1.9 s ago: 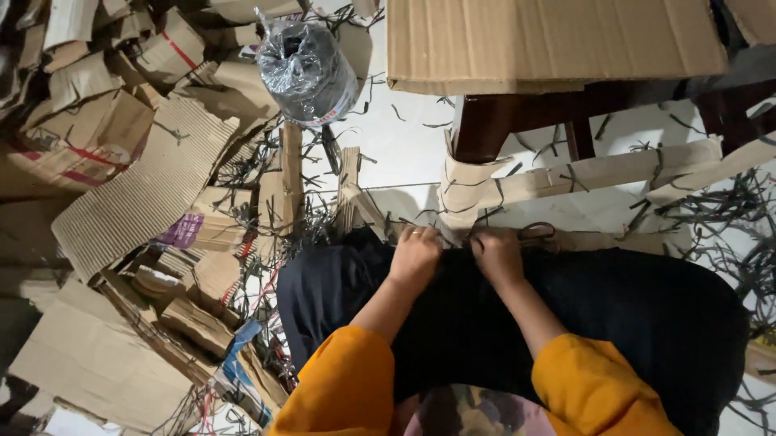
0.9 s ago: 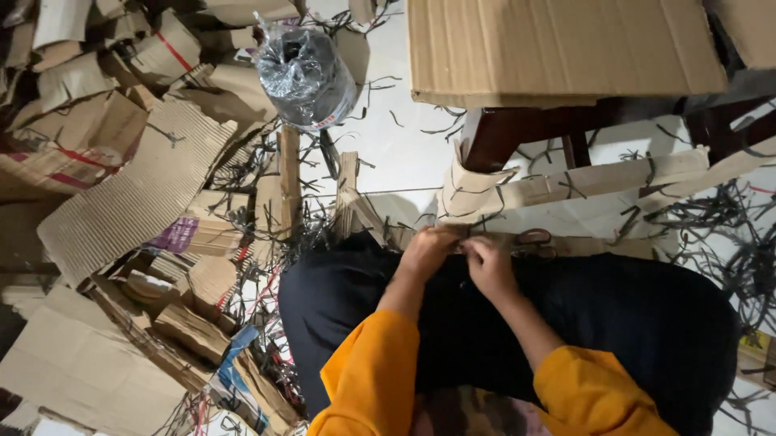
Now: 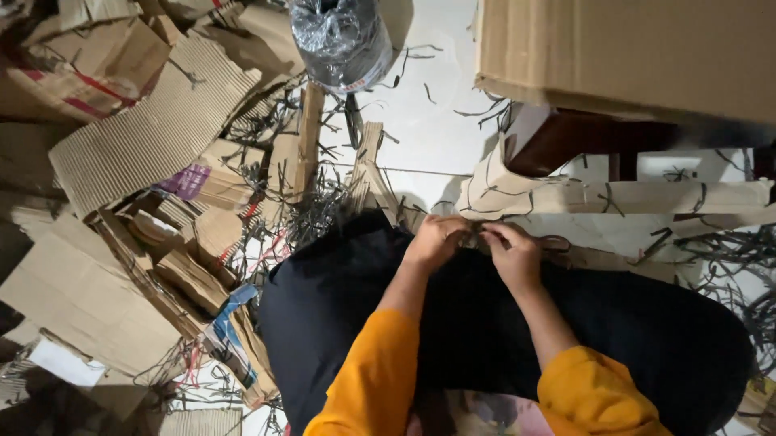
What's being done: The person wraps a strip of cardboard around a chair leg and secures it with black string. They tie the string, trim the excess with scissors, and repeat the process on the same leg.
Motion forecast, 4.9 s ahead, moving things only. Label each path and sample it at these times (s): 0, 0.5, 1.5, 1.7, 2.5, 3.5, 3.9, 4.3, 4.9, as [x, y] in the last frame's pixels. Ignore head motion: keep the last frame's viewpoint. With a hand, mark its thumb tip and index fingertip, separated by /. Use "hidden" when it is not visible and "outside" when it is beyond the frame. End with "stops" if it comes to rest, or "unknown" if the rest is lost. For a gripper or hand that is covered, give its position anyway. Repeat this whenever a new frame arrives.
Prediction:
piece of black string: [475, 230] [479, 236] [462, 239] [464, 239] [458, 241] [450, 242] [447, 247] [444, 245] [450, 238]
left hand: [465, 230]/[471, 236] [476, 229]/[475, 232] [461, 234]/[460, 234] [461, 234]/[462, 235] [456, 234]/[457, 233] [450, 233]/[442, 235] [439, 229]/[441, 236] [445, 231]/[445, 234] [450, 234]/[453, 229]
right hand: [481, 231]/[483, 226] [488, 233]/[486, 226] [469, 238]/[469, 233] [469, 238]/[468, 230] [472, 236]/[460, 235] [462, 243]/[457, 234] [457, 234]/[454, 236] [448, 234]/[445, 241] [461, 245]/[451, 234]

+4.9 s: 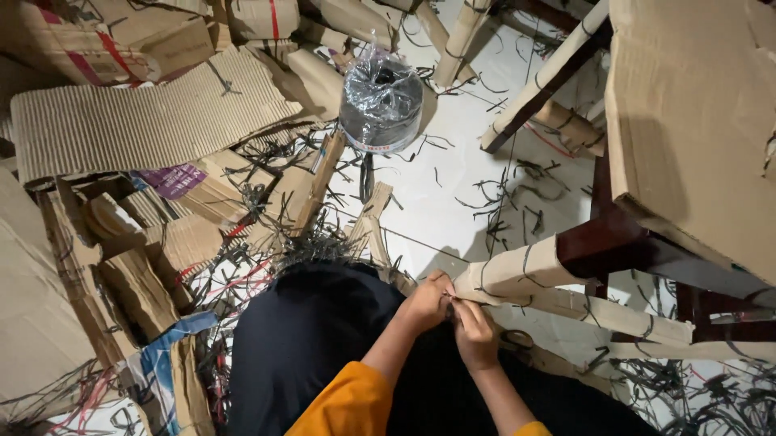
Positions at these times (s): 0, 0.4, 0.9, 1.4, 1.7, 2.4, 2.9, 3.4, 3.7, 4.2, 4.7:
piece of black string: [450, 302] [452, 303] [453, 303] [453, 300] [455, 303] [454, 308] [457, 310] stops
left hand: [448, 298]/[452, 294] [447, 301]/[451, 296] [447, 300]/[452, 295] [452, 297]/[451, 289] [451, 302]/[455, 306] [446, 296]/[448, 298] [445, 292]/[447, 294] [452, 295]/[455, 296] [462, 311]/[461, 307] stops
right hand: [461, 311]/[456, 299] [459, 306]/[457, 298] [459, 310]/[457, 299] [459, 310]/[460, 305] [456, 310]/[456, 303] [464, 309]/[460, 304] [470, 317]/[468, 312] [471, 315]/[470, 311] [468, 317]/[470, 313] [466, 315]/[462, 315] [467, 318]/[467, 302]

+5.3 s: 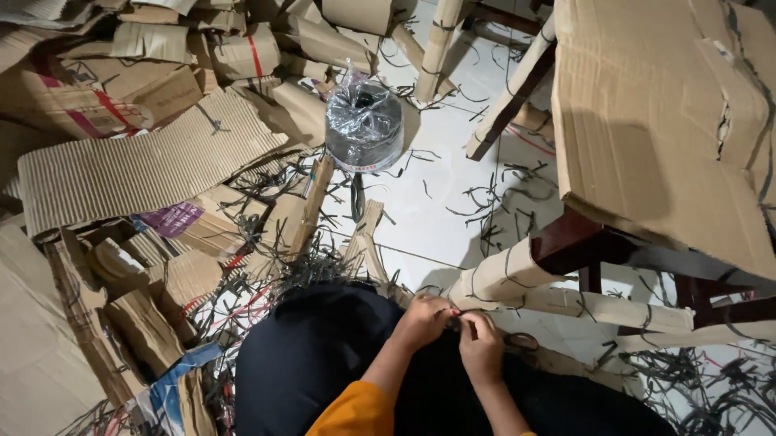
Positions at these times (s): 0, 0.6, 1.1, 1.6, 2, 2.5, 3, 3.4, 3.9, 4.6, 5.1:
right hand: [462, 325]/[463, 316] [462, 320]/[461, 315] [456, 316]/[457, 308] [457, 313]/[455, 310] [453, 315]/[457, 312] [463, 315]/[464, 312] [461, 318]/[462, 317] [452, 313]/[451, 313] [455, 308]/[450, 308] [458, 308]/[458, 308] [465, 310]/[456, 305]

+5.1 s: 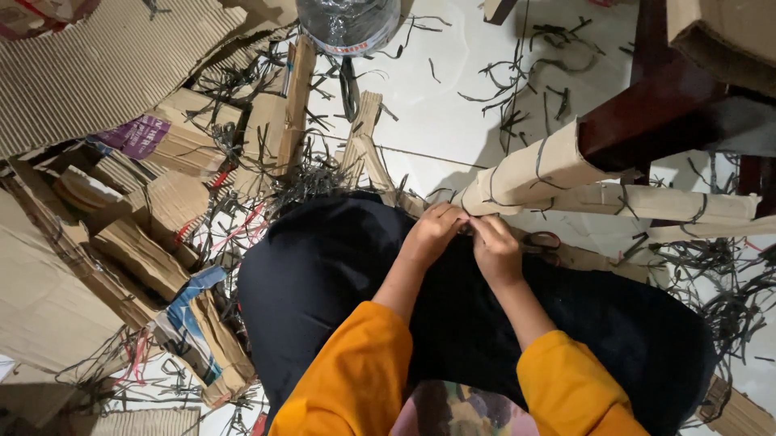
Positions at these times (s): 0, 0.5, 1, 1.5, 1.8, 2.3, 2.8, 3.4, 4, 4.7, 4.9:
black-handled scissors: [541, 242] [541, 242] [541, 242] [541, 242] [541, 242] [541, 242] [536, 250] [529, 262] [514, 253] [520, 255] [552, 270]
left hand: [472, 218]/[464, 213] [469, 227]/[462, 210] [470, 219]/[466, 203] [449, 209]/[436, 205] [457, 215]/[447, 211] [464, 232]/[464, 225] [456, 230]/[458, 225] [460, 228]/[460, 226] [458, 232]/[461, 232] [459, 239]/[458, 238] [455, 243]/[454, 241]
right hand: [479, 220]/[469, 215] [474, 220]/[468, 225] [470, 227]/[469, 222] [476, 222]/[478, 221] [473, 230]/[475, 228] [493, 250]/[491, 247] [538, 239]/[539, 238] [538, 286]/[560, 285] [510, 259]/[533, 280] [514, 252]/[528, 285] [528, 279]/[565, 293]

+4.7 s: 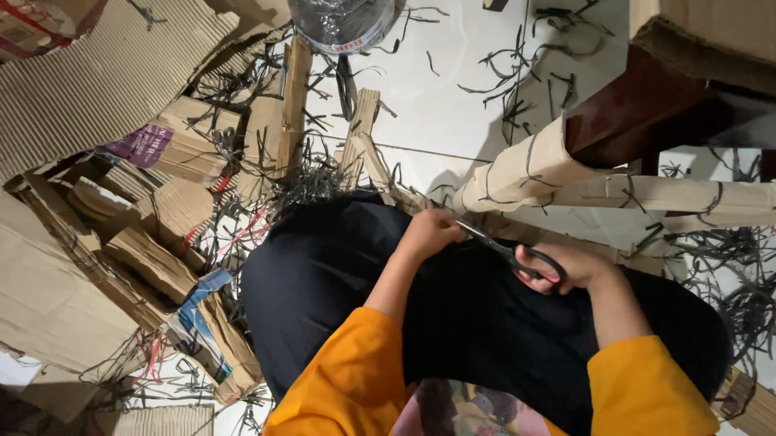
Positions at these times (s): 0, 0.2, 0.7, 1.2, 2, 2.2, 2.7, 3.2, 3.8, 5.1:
black-handled scissors: [509, 253] [544, 268] [547, 251] [552, 245] stops
piece of black string: [463, 230] [460, 234] hidden hidden [422, 224] [431, 233] [432, 229] hidden hidden hidden
piece of black string: hidden hidden hidden hidden hidden hidden hidden hidden [306, 184] [528, 254]
left hand: [457, 236]/[457, 235] [453, 240]/[453, 238] [449, 252]/[451, 238] [446, 261]/[445, 252] [414, 231]/[413, 228] [423, 224]/[428, 216] [417, 225]/[415, 221] [447, 270]/[444, 270] [433, 249]/[431, 250] [488, 270]/[487, 231]
right hand: [513, 248]/[529, 281] [529, 276]/[568, 289] [547, 263]/[554, 252] [530, 254]/[533, 250] [425, 218]/[424, 212] [427, 234]/[427, 222] [444, 245]/[443, 247] [343, 196]/[336, 186] [304, 178]/[305, 177] [584, 261]/[574, 256]

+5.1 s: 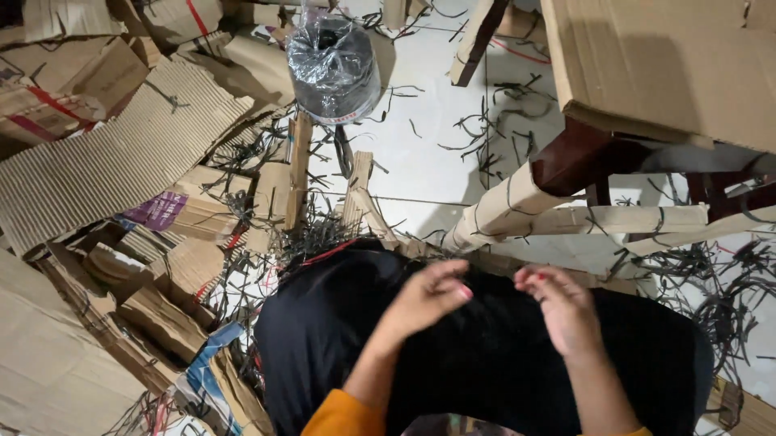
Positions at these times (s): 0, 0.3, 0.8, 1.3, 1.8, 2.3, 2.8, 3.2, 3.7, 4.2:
piece of black string: [495, 276] [506, 278] [504, 230] [477, 201] [509, 217] [666, 238] [645, 260] [660, 267] [701, 276] [693, 318]
dark wooden chair with cardboard-covered seat: [667, 103] [667, 103] [667, 103] [667, 103] [689, 97] outside outside [761, 111] [769, 118] [732, 166]
brown cardboard wrapping strip: [501, 210] [501, 210] [506, 212] [476, 197] [508, 216] [649, 248] [621, 263] [637, 269] [683, 280] [668, 321]
left hand: [462, 293]/[458, 260] [477, 271]/[489, 274] [513, 242]/[497, 200] [489, 215]/[486, 173] [527, 223]/[524, 196] [636, 270]/[635, 232] [647, 279]/[621, 258] [663, 288]/[634, 264] [689, 301]/[671, 273] [606, 275]/[606, 255]
right hand: [542, 277]/[532, 274] [535, 286]/[528, 294] [501, 219]/[557, 211] [477, 195]/[523, 186] [509, 211]/[554, 218] [660, 253]/[726, 235] [638, 278]/[682, 261] [650, 283]/[688, 277] [695, 291]/[729, 289] [697, 328]/[722, 345]

